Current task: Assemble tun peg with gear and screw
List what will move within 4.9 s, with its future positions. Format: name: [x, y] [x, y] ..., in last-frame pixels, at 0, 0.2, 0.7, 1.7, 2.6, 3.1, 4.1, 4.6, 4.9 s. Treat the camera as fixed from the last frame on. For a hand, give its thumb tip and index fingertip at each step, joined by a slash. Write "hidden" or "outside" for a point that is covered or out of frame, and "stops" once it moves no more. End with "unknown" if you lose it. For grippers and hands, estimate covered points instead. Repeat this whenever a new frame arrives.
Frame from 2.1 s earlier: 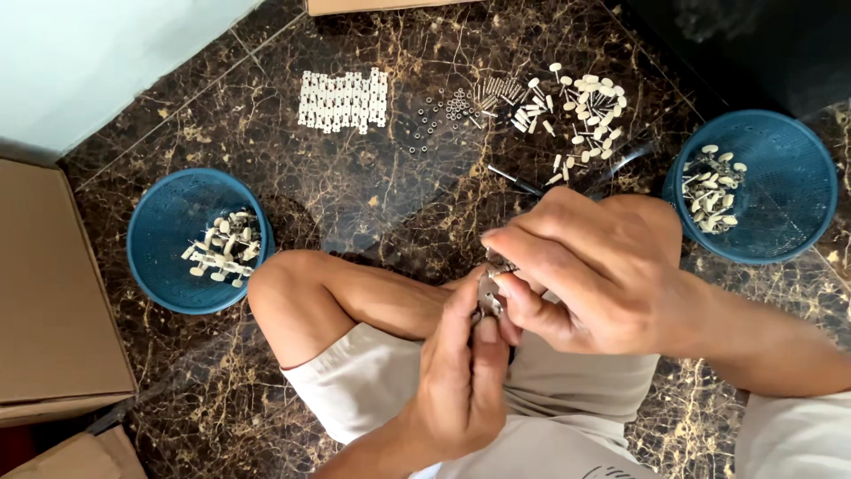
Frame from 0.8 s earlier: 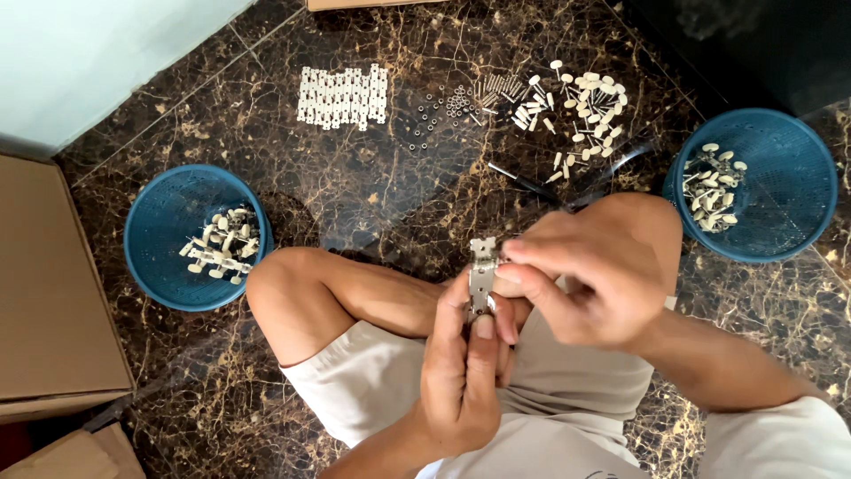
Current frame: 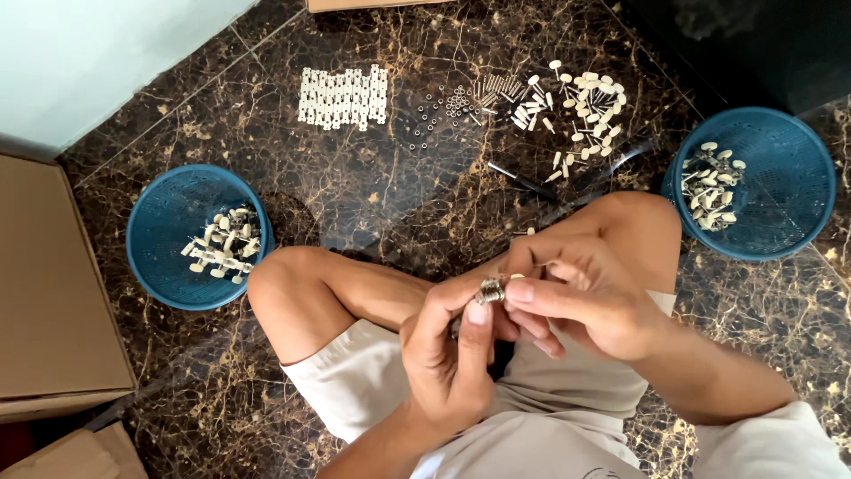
metal tuner base plate: [489, 295] [493, 293] [486, 290] [477, 275] [425, 308] [429, 310] [422, 314] [418, 301] [411, 294]
tuning key with cream knob: [511, 283] [511, 285] [511, 286] [503, 275] [431, 279] [440, 279] [433, 287] [433, 277] [424, 267]
cream string post: hidden hidden hidden hidden hidden hidden hidden [502, 137] [454, 181]
left hand: [477, 307]/[498, 290] [489, 306]/[500, 287] [481, 301]/[489, 284] [473, 284]/[484, 268] [418, 300]/[424, 291] [423, 299]/[427, 294] [416, 304]/[416, 303] [412, 294]/[415, 289] [405, 291]/[404, 285]
right hand: [513, 288]/[525, 307] [514, 286]/[529, 318] [515, 297]/[521, 320] [529, 265]/[527, 288] [529, 160]/[529, 156] [454, 122]/[455, 124] [513, 129]/[511, 123] [500, 139]/[505, 129] [461, 181]/[452, 183]

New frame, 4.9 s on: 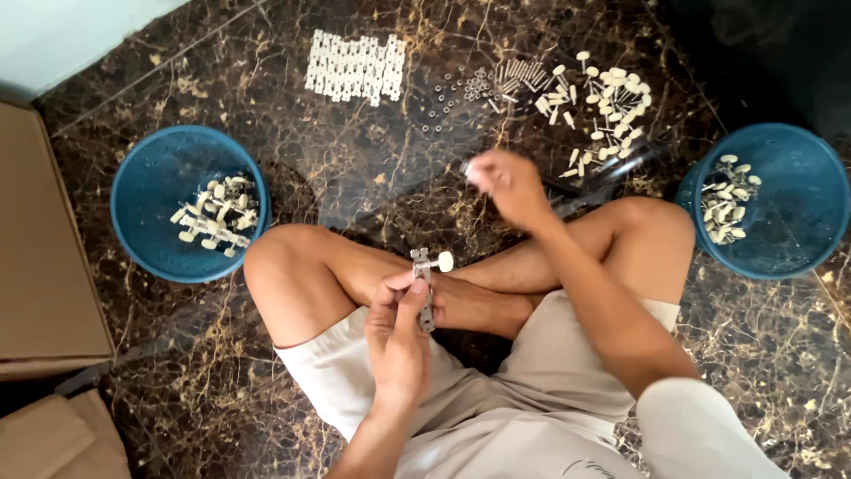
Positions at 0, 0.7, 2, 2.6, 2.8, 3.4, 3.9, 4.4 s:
metal tuner base plate: [424, 289] [459, 287] [446, 246] [444, 256] [444, 257] [456, 289] [447, 308] [461, 315]
tuning key with cream knob: [440, 262] [482, 273] [462, 235] [461, 242] [460, 242] [477, 269] [463, 285] [485, 297]
small metal gear: hidden hidden hidden hidden [451, 181] [451, 181] [455, 181] [495, 306]
left hand: [418, 286]/[417, 279] [460, 282]/[455, 287] [446, 241]/[440, 249] [444, 248]/[440, 255] [443, 248]/[439, 256] [458, 277]/[448, 288] [444, 293]/[438, 306] [458, 310]/[454, 321]
right hand: [478, 171]/[468, 172] [466, 270]/[466, 266] [477, 166]/[474, 158] [474, 176]/[473, 168] [463, 187]/[464, 177] [453, 193]/[455, 181] [455, 185]/[452, 182] [491, 311]/[499, 292]

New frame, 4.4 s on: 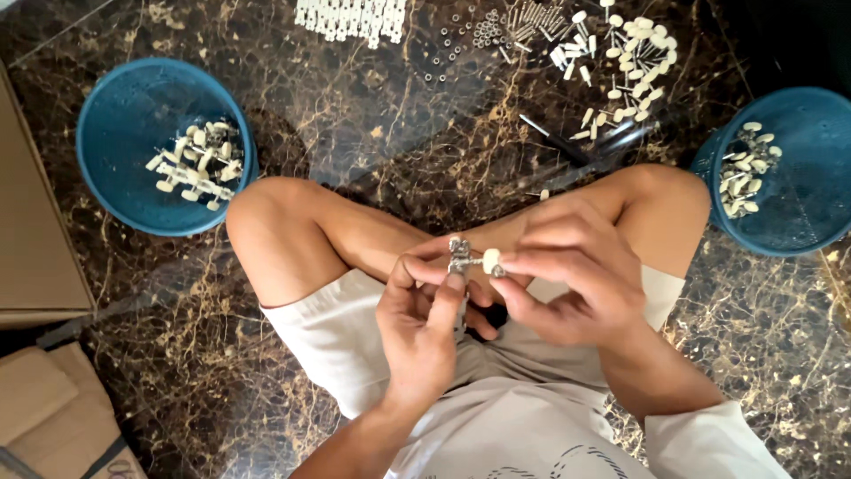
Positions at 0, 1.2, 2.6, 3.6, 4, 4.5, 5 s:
metal tuner base plate: [459, 279] [470, 270] [456, 275] [456, 276] [484, 269] stops
tuning key with cream knob: [485, 261] [494, 241] [479, 251] [480, 252] [503, 246] stops
small metal gear: [499, 270] [470, 250] [457, 255] [457, 257] [484, 250] stops
tiny screw: hidden hidden hidden [472, 128] [494, 250] [481, 251] [478, 252]
left hand: [456, 274]/[451, 285] [467, 260]/[459, 270] [453, 265]/[444, 277] [449, 268]/[447, 272] [474, 261]/[473, 261] stops
right hand: [494, 276]/[503, 255] [487, 267]/[487, 249] [463, 117]/[461, 111] [470, 128]/[474, 119] [497, 258]/[500, 251] [488, 260]/[485, 257] [495, 258]/[483, 260]

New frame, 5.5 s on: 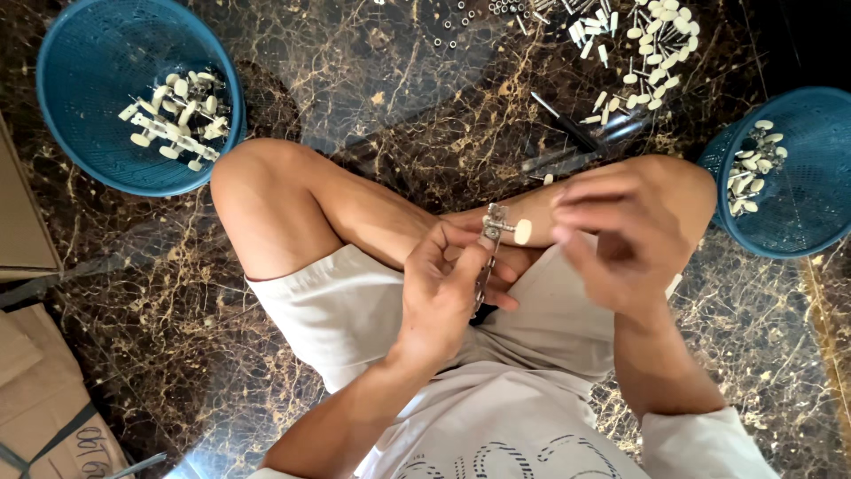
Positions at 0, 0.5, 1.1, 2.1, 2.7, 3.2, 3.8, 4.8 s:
metal tuner base plate: [487, 255] [380, 227] [368, 233] [440, 242] [474, 252] [474, 255] [477, 249] [476, 244]
tuning key with cream knob: [516, 230] [397, 187] [384, 195] [466, 213] hidden hidden hidden [501, 226]
small metal gear: [492, 232] hidden hidden [441, 219] [477, 231] stops
tiny screw: hidden hidden hidden [498, 195] [481, 232] stops
left hand: [490, 238]/[485, 244] [373, 207]/[372, 209] [360, 210]/[353, 217] [436, 228]/[433, 236] [469, 240]/[472, 241] stops
right hand: [551, 224]/[559, 215] [506, 156]/[505, 147] [404, 201]/[409, 201] [489, 198]/[492, 180] [499, 231]/[482, 239] [496, 229]/[480, 236] [502, 237]/[484, 242] [547, 170]/[547, 161]

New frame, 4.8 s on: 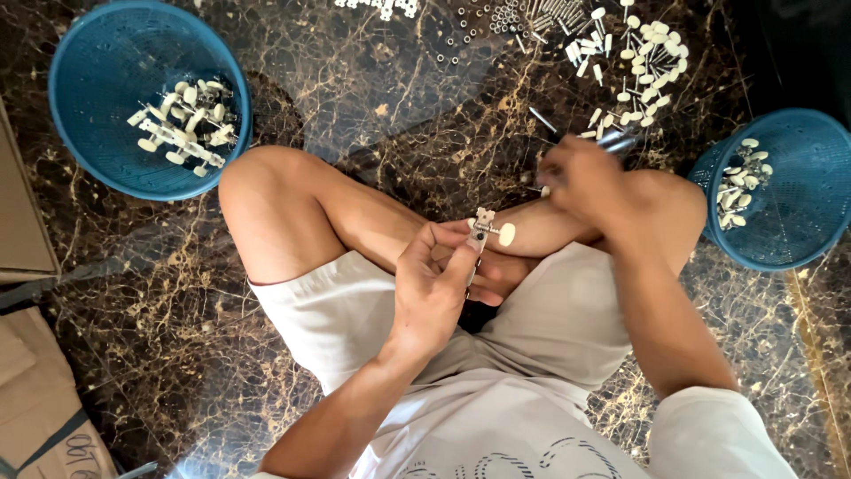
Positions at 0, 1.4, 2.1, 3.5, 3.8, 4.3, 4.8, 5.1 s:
black-handled screwdriver: [556, 134] [610, 154] [548, 280] [524, 269] stops
right hand: [544, 181]/[544, 172] [592, 156]/[639, 134] [582, 317]/[605, 308] [557, 307]/[554, 267] [557, 304]/[561, 295] [543, 297]/[562, 287] [559, 295]/[571, 289] [563, 307]/[562, 302]

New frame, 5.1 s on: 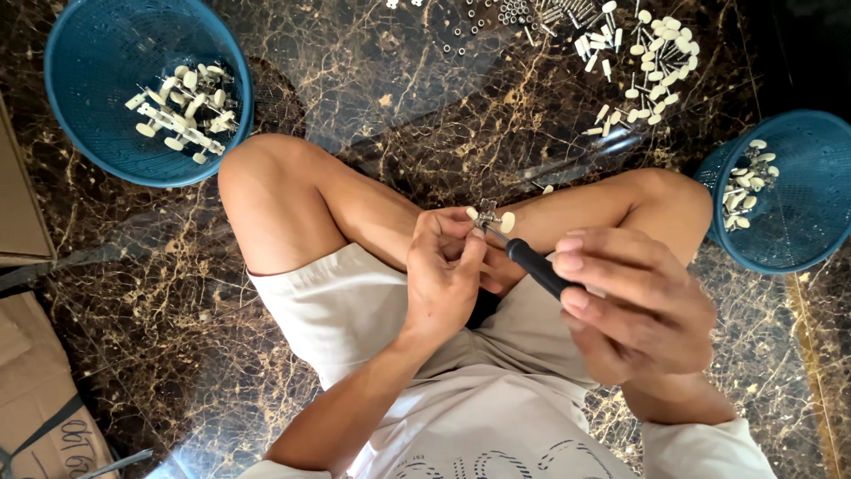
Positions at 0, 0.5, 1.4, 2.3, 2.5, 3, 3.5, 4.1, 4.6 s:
metal tuner base plate: [481, 234] [479, 232] [459, 221] [472, 229] [472, 229] [475, 226] stops
tuning key with cream knob: [503, 221] [500, 218] [478, 197] [490, 206] [491, 205] [493, 203] [489, 197] stops
cream string post: [472, 213] [469, 210] [441, 197] [454, 207] [456, 206] stops
small metal gear: [483, 224] [480, 222] [465, 213] [477, 222] [479, 221] [483, 218] stops
black-handled screwdriver: [531, 261] [534, 272] [536, 253] [549, 260] stops
left hand: [473, 235]/[464, 235] [472, 233]/[463, 238] [449, 220]/[444, 226] [462, 232]/[456, 242] [464, 233]/[459, 240] [467, 230]/[460, 238] [461, 225]/[457, 231] stops
right hand: [568, 303]/[567, 297] [545, 318]/[583, 310] [552, 272]/[546, 242] [542, 263]/[548, 252] [535, 264]/[544, 248] [534, 262]/[546, 248] [541, 256]/[549, 244] stops

